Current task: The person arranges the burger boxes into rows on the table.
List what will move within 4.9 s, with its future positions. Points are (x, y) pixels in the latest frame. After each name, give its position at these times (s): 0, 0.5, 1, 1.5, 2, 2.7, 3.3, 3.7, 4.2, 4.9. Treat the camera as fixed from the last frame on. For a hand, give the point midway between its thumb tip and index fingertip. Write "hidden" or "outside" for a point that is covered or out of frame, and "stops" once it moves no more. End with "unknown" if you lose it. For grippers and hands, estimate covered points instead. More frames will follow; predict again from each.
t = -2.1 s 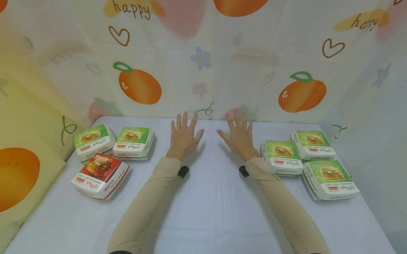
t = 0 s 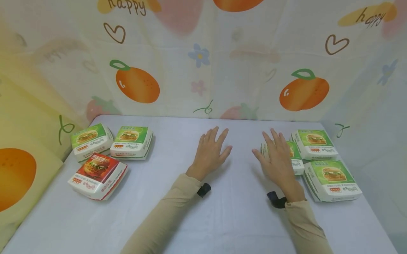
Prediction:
green and white burger box: (290, 156) (290, 156) (290, 156) (290, 156) (280, 155) (275, 154) (268, 149) (263, 147) (258, 144) (251, 137)
left hand: (225, 138) (234, 142) (245, 146) (259, 153) (264, 158) (260, 158) (253, 153) (247, 150) (243, 147) (236, 140)
right hand: (254, 141) (269, 141) (274, 145) (278, 146) (281, 147) (279, 148) (275, 147) (270, 148) (265, 145) (256, 137)

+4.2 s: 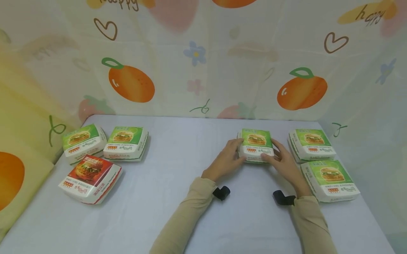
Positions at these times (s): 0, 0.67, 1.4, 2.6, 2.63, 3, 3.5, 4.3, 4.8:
green and white burger box: (256, 145) (248, 138) (245, 132) stops
left hand: (240, 148) (233, 140) (231, 135) (228, 135) (228, 135) (229, 135) (229, 134) (242, 134) (255, 138)
right hand: (262, 145) (254, 137) (250, 131) (248, 131) (248, 131) (249, 131) (254, 131) (273, 132) (287, 134)

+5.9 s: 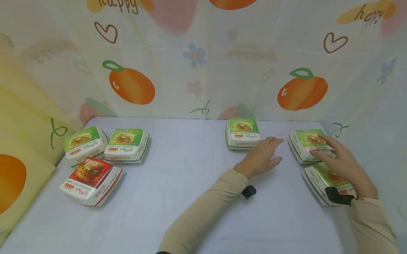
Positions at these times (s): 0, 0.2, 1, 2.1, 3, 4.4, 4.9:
green and white burger box: (310, 145) (310, 145) (311, 144) (303, 141) (302, 136) (289, 138) (276, 137)
left hand: (277, 148) (279, 149) (287, 153) (286, 152) (285, 145) (268, 147) (256, 145)
right hand: (309, 142) (314, 144) (324, 147) (312, 150) (312, 142) (301, 150) (287, 146)

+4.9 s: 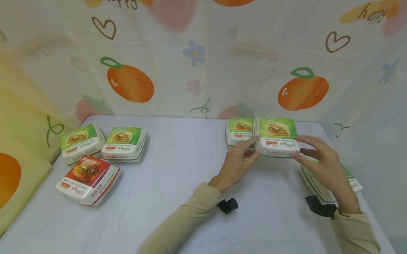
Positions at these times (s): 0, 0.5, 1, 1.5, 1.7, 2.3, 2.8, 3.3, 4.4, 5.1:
green and white burger box: (277, 137) (260, 131) (245, 127) (226, 121) (221, 120) (208, 122) (203, 126) (201, 133) stops
left hand: (256, 145) (241, 140) (227, 136) (210, 128) (207, 127) (194, 127) (188, 130) (187, 134) stops
right hand: (288, 146) (273, 141) (256, 136) (237, 132) (233, 131) (219, 132) (212, 137) (208, 143) unknown

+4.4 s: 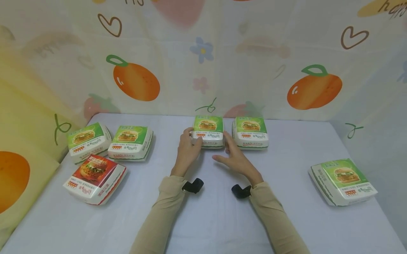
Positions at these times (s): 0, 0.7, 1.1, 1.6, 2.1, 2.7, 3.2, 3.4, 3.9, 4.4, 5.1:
left hand: (193, 133) (192, 132) (192, 132) (193, 133) (191, 131) (196, 128) (213, 133) (220, 137) (241, 149) (256, 158) (274, 169)

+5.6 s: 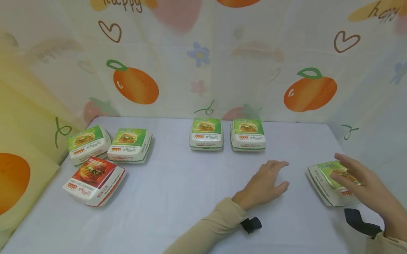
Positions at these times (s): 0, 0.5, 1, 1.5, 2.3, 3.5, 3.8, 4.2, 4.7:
green and white burger box: (336, 183) (336, 183) (336, 183) (335, 182) (323, 180) (292, 175) (283, 174) (275, 175) (261, 175)
left hand: (283, 172) (293, 175) (301, 179) (303, 178) (303, 178) (274, 173) (265, 173) (256, 172) (243, 170)
right hand: (326, 163) (339, 165) (351, 167) (349, 171) (335, 171) (302, 170) (292, 170) (282, 173) (270, 175)

